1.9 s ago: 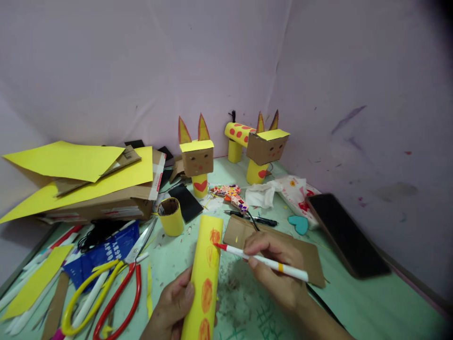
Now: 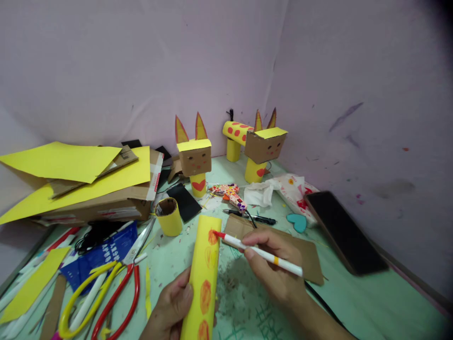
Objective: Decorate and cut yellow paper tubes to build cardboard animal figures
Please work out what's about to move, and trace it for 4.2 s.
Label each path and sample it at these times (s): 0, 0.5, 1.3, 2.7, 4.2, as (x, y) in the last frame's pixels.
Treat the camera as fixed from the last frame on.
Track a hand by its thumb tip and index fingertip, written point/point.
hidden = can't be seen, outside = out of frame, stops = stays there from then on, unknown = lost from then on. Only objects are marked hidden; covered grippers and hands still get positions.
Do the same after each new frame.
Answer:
white marker with red tip: (259, 252) (257, 259) (261, 257) (250, 258) (254, 265)
left hand: (201, 282)/(210, 273) (198, 282)/(209, 272) (199, 279)/(208, 272) (194, 280)/(203, 274) (194, 283)/(201, 260)
right hand: (245, 248)/(242, 246) (245, 257)/(241, 258) (247, 255)/(243, 255) (240, 252)/(235, 260) (241, 259)/(237, 265)

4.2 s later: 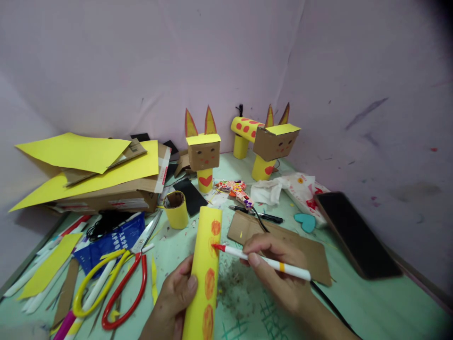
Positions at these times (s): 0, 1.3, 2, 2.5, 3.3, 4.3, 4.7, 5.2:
white marker with red tip: (262, 261) (256, 259) (257, 257) (263, 237) (260, 254) (261, 255) (259, 260) (257, 261)
left hand: (200, 274)/(207, 253) (200, 273)/(203, 254) (199, 271)/(207, 263) (195, 264)/(207, 264) (203, 271)/(208, 258) (201, 269)/(210, 261) stops
right hand: (249, 254)/(244, 259) (245, 259)/(243, 255) (247, 256)/(243, 255) (263, 233)/(253, 233) (252, 253)/(243, 252) (250, 254)/(243, 255) (249, 258)/(241, 260) (247, 261)/(240, 264)

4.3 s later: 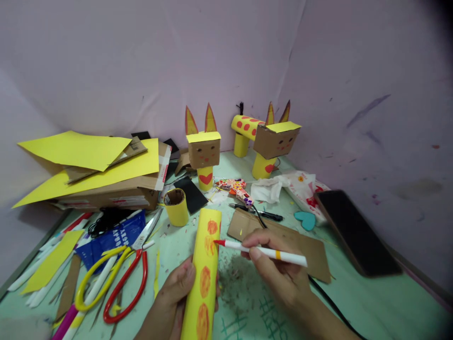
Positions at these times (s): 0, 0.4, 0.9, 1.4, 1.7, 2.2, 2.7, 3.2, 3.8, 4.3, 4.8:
white marker with red tip: (260, 251) (259, 256) (256, 257) (254, 258) (256, 259) (256, 255) (255, 254) (259, 255) (260, 253) (261, 258) (264, 258)
right hand: (250, 250)/(242, 251) (249, 254)/(241, 256) (247, 257)/(240, 259) (246, 257)/(238, 257) (245, 256)/(237, 257) (246, 256)/(238, 256) (247, 253)/(239, 251) (247, 249)/(240, 252) (250, 250)/(242, 252) (249, 254)/(243, 261) (254, 256)/(248, 254)

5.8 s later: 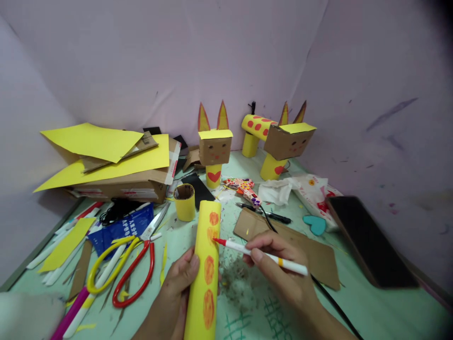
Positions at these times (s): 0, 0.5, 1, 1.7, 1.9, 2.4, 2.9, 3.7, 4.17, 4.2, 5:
right hand: (251, 248)/(247, 252) (250, 250)/(247, 256) (249, 253)/(246, 260) (250, 253)/(247, 261) (252, 253)/(248, 261) (254, 249)/(250, 256) (253, 246)/(250, 252) (254, 247)/(250, 253) (251, 254)/(247, 262) stops

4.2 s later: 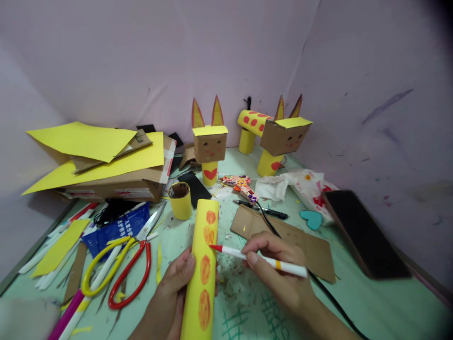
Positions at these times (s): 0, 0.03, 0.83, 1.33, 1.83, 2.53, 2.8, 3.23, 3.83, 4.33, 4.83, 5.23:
white marker with red tip: (259, 260) (259, 260) (260, 259) (260, 251) (261, 266) (252, 272) (250, 266) (249, 272) (250, 284) (249, 291) (245, 293) (247, 289)
left hand: (201, 257)/(209, 251) (201, 257)/(208, 251) (202, 257)/(209, 250) (202, 258)/(210, 251) (200, 253)/(208, 255) (196, 252)/(204, 255) (196, 251)/(205, 256) (194, 251)/(204, 254) (192, 248)/(205, 249) stops
right hand: (247, 252)/(244, 260) (246, 252)/(243, 260) (247, 251)/(244, 258) (249, 245)/(244, 250) (248, 259)/(245, 267) (240, 267)/(238, 277) (239, 263)/(238, 272) (238, 266)/(236, 274) (237, 281)/(236, 291) (236, 288)/(237, 299) (238, 297)/(234, 297) (238, 292)/(234, 295)

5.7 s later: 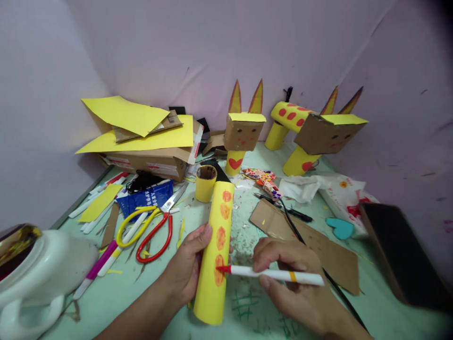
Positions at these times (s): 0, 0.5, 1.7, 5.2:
long yellow paper tube with red spots: (216, 246) (227, 267) (249, 222) (133, 183)
white marker with red tip: (270, 275) (297, 220) hidden (256, 204)
left hand: (214, 227)/(221, 228) (227, 242)/(250, 263) (221, 253)/(210, 208) (99, 208)/(108, 201)
right hand: (261, 279)/(259, 280) (286, 212)/(281, 200) (304, 199)/(298, 201) unknown

